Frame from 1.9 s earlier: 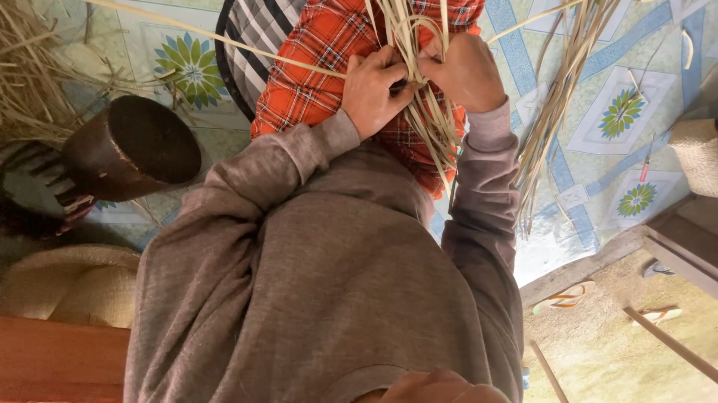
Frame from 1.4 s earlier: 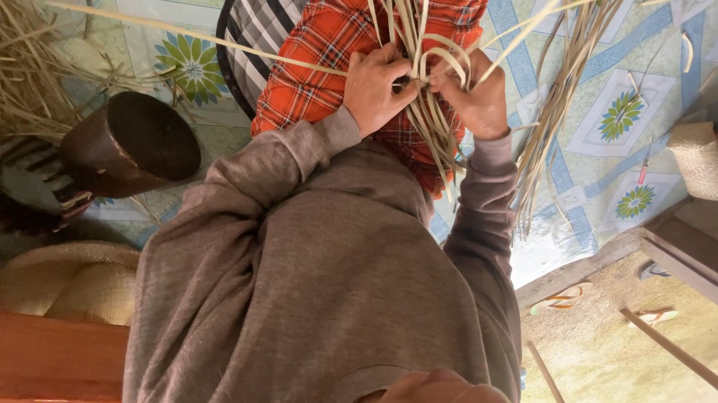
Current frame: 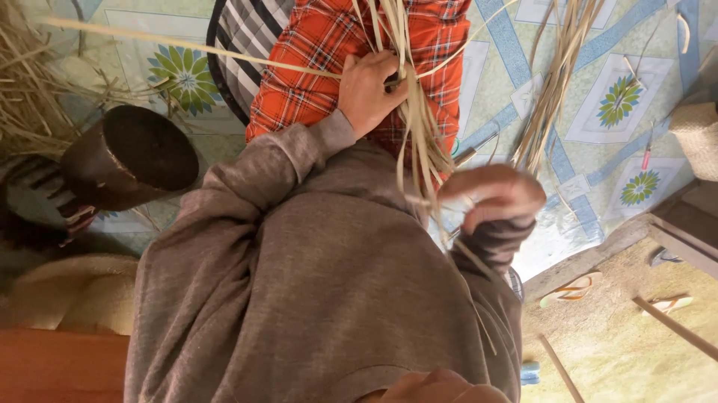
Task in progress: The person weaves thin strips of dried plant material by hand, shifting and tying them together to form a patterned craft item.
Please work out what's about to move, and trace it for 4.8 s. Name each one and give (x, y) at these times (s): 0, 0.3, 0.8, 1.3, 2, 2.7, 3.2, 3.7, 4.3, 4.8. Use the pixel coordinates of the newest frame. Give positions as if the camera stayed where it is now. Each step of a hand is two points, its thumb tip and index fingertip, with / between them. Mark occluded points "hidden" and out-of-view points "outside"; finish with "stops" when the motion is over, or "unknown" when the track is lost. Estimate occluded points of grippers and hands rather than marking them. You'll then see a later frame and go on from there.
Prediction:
left hand: (408, 79)/(401, 77) (411, 85)/(407, 79) (418, 87)/(406, 82) (413, 87)/(419, 69) (432, 47)/(400, 31) unknown
right hand: (434, 188)/(428, 169) (427, 90)/(429, 83) (420, 89)/(423, 79) (415, 95)/(417, 81) (399, 104)/(419, 74) (397, 99)/(421, 73) (404, 105)/(422, 82) (405, 75)/(408, 69) (412, 74)/(409, 67) (405, 93)/(409, 90)

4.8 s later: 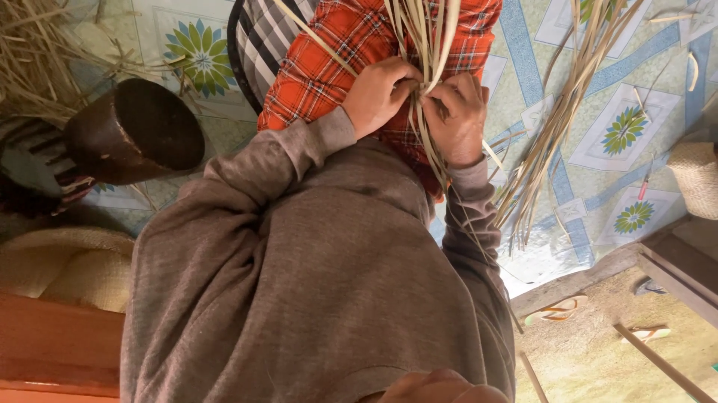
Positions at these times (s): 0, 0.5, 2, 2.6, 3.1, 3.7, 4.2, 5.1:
partly woven bundle of dried strips: (424, 88) (431, 84) (431, 89) (427, 85) (431, 85) (439, 71) (438, 71) (431, 77)
left hand: (414, 85)/(416, 83) (421, 80)/(416, 80) (411, 87)/(418, 84) (409, 84)/(413, 81) (414, 81)/(416, 78) (419, 65)/(417, 63) (402, 64)/(403, 59) (438, 62)/(398, 72)
right hand: (423, 97)/(427, 94) (439, 151)/(440, 152) (425, 112)/(430, 116) (521, 70)/(512, 75) (430, 111)/(451, 93) (480, 97)/(487, 83) (491, 68)/(492, 69) (441, 137)/(445, 130)

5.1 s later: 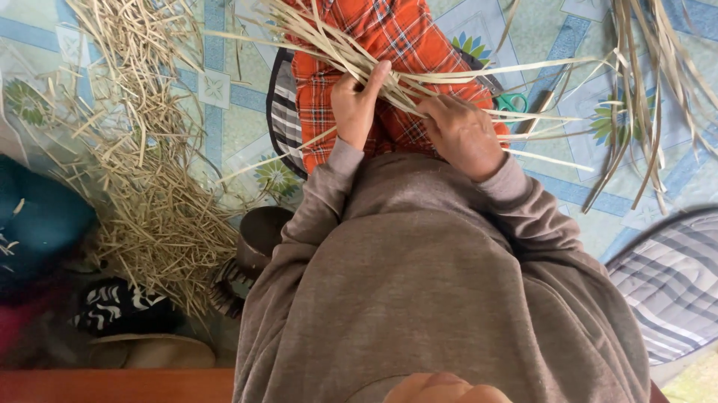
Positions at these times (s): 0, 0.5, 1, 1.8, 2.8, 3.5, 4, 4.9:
partly woven bundle of dried strips: (387, 83) (390, 87) (398, 85) (401, 72) (408, 65) (408, 61) (421, 52) (409, 66)
left hand: (385, 69)/(373, 98) (378, 67)/(377, 92) (393, 75)/(384, 87) (366, 49)/(362, 43) (406, 103)/(406, 74) (395, 68)/(390, 65) (419, 55)/(413, 54) (418, 85)/(411, 69)
right hand: (434, 115)/(425, 110) (412, 83)/(410, 71) (427, 104)/(446, 99) (408, 91)/(419, 91) (416, 82)/(405, 76) (412, 79)/(403, 71) (420, 73)/(417, 76) (421, 78)/(431, 54)

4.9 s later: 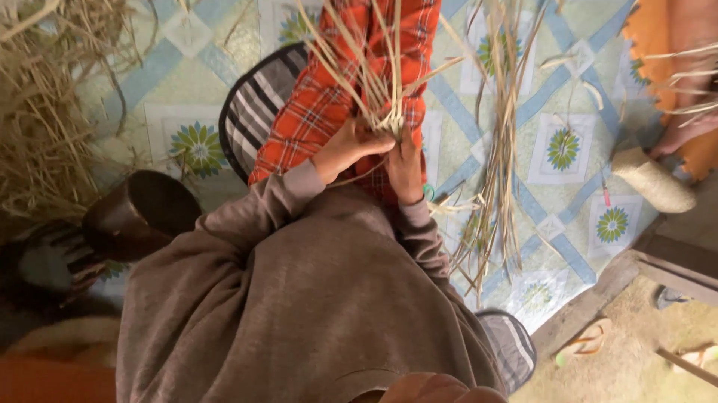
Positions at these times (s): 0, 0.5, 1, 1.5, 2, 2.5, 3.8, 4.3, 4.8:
partly woven bundle of dried strips: (390, 124) (386, 132) (383, 142) (383, 130) (386, 132) (382, 135) (366, 118) (380, 130) (375, 133)
left hand: (402, 141)/(388, 127) (379, 113)/(390, 123) (356, 43)/(357, 60) unknown
right hand: (394, 138)/(402, 127) (385, 147)/(388, 129) (385, 148)/(374, 139) (384, 139)/(379, 126) (383, 145)/(381, 130) (384, 148)/(379, 144) (381, 192)/(420, 134) (376, 140)/(363, 148) (368, 153)/(393, 129)

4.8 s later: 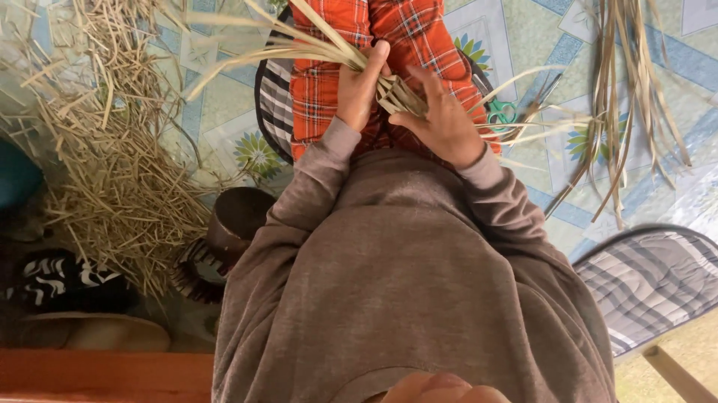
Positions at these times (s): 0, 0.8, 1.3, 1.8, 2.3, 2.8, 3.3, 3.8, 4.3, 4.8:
partly woven bundle of dried strips: (389, 92) (390, 93) (396, 97) (402, 106) (400, 85) (385, 89) (382, 86) (371, 79) (389, 80) (397, 91)
left hand: (381, 48)/(386, 74) (381, 57)/(383, 85) (372, 56)/(382, 77) (391, 84)/(389, 95) (377, 91)/(421, 40) (376, 39)/(375, 77) (354, 38)/(370, 73) (350, 51)/(360, 57) (360, 34)/(378, 61) (393, 48)/(395, 55)
right hand: (390, 119)/(408, 76) (405, 82)/(417, 78) (431, 104)/(441, 106) (407, 139)/(416, 97) (401, 98)/(425, 76) (410, 103)/(412, 64) (389, 118)/(403, 92) (386, 148)/(389, 130) (393, 132)/(449, 79) (396, 110)/(406, 86)

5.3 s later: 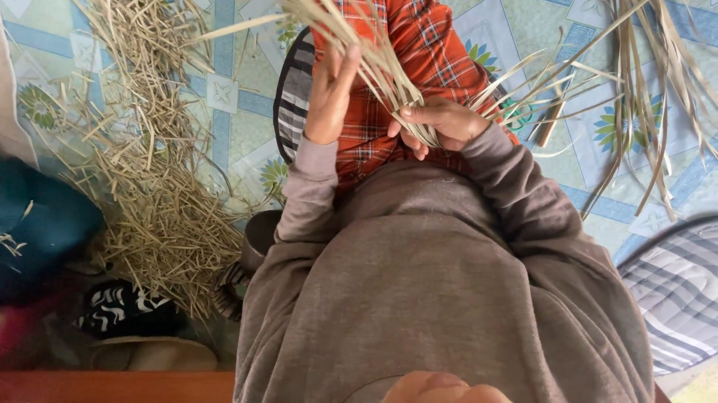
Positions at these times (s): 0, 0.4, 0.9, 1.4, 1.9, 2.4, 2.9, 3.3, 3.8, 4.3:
partly woven bundle of dried strips: (409, 110) (409, 112) (406, 113) (393, 83) (403, 93) (401, 106) (406, 95) (409, 91) stops
left hand: (357, 59)/(347, 21) (395, 108)/(391, 108) (413, 109)/(398, 105) (393, 70)/(389, 77) (406, 83)/(400, 80) (393, 72)/(370, 42) (375, 10)/outside (387, 88)/(383, 76) (396, 96)/(393, 92) (409, 83)/(402, 74)
right hand: (405, 109)/(393, 133) (406, 114)/(408, 139) (403, 117)/(407, 147) (445, 143)/(453, 118) (418, 139)/(425, 90) (423, 124)/(414, 115) (418, 118)/(416, 105) (423, 120)/(425, 101) (431, 131)/(439, 120) (425, 114)/(429, 106)

